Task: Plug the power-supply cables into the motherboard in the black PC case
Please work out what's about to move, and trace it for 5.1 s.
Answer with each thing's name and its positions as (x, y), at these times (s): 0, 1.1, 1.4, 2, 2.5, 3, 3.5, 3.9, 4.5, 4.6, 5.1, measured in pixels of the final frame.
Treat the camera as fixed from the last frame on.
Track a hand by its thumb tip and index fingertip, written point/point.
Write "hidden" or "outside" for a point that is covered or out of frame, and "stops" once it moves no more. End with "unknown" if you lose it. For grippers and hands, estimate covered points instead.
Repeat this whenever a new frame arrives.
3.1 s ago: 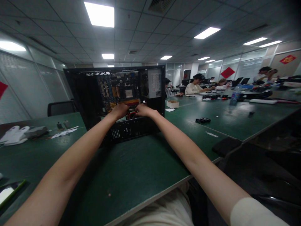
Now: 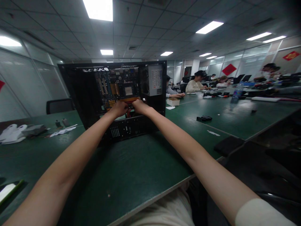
left hand: (127, 109)/(128, 111) (127, 109)/(128, 110) (127, 109)/(128, 110) (126, 109)/(128, 111) (126, 109)/(128, 111) (127, 109)/(128, 111) (127, 109)/(128, 111) (126, 110)/(129, 111) (130, 116)/(125, 120) (129, 115)/(125, 119) (120, 108)/(119, 115)
right hand: (136, 108)/(133, 107) (137, 107)/(134, 105) (136, 108)/(134, 106) (137, 108)/(134, 106) (137, 107)/(134, 106) (138, 107)/(135, 107) (137, 107)/(135, 107) (137, 107)/(140, 112) (152, 115)/(154, 115) (152, 116)/(154, 116) (145, 117)/(149, 115)

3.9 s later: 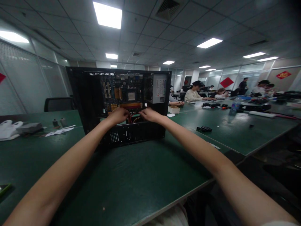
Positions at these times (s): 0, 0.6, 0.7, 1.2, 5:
black PC case: (122, 105) (121, 105) (122, 105) (122, 106) (94, 114)
left hand: (127, 115)/(130, 115) (131, 121)/(126, 125) (130, 120)/(126, 124) (122, 112)/(120, 119) unknown
right hand: (139, 112)/(141, 117) (153, 122)/(155, 122) (153, 122)/(155, 122) (146, 123)/(150, 122) (65, 168)/(76, 172)

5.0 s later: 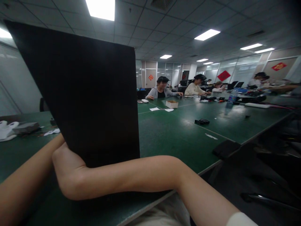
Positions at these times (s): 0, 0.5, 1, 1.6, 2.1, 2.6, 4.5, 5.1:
black PC case: (92, 110) (99, 109) (116, 102) (121, 101) (122, 100) (120, 101) (114, 104) (114, 104)
multicolored power-supply cable bundle: (145, 112) (145, 112) (145, 112) (145, 112) (145, 112) (145, 112) hidden (132, 112)
right hand: (67, 164)/(78, 168) (70, 178)/(79, 172) (101, 148)/(112, 141) (142, 124)/(147, 123) (153, 119)/(156, 119) (151, 120)/(158, 121) (135, 129)/(135, 129) (127, 118)/(131, 120)

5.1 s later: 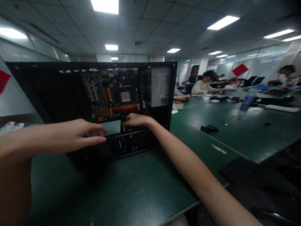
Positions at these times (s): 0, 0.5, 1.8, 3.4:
multicolored power-supply cable bundle: (128, 118) (128, 121) hidden (125, 128)
left hand: (105, 137)/(104, 136) (98, 141)/(99, 135) (114, 126)/(119, 118) (121, 129)/(122, 124)

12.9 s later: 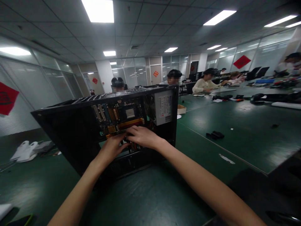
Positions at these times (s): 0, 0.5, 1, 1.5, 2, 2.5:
left hand: (127, 143)/(130, 135) (129, 131)/(131, 130) (130, 136)/(132, 135) stops
right hand: (131, 140)/(128, 139) (138, 130)/(136, 131) (141, 133)/(139, 133) (141, 134)/(139, 134) (139, 137)/(137, 135) (137, 134)/(134, 135)

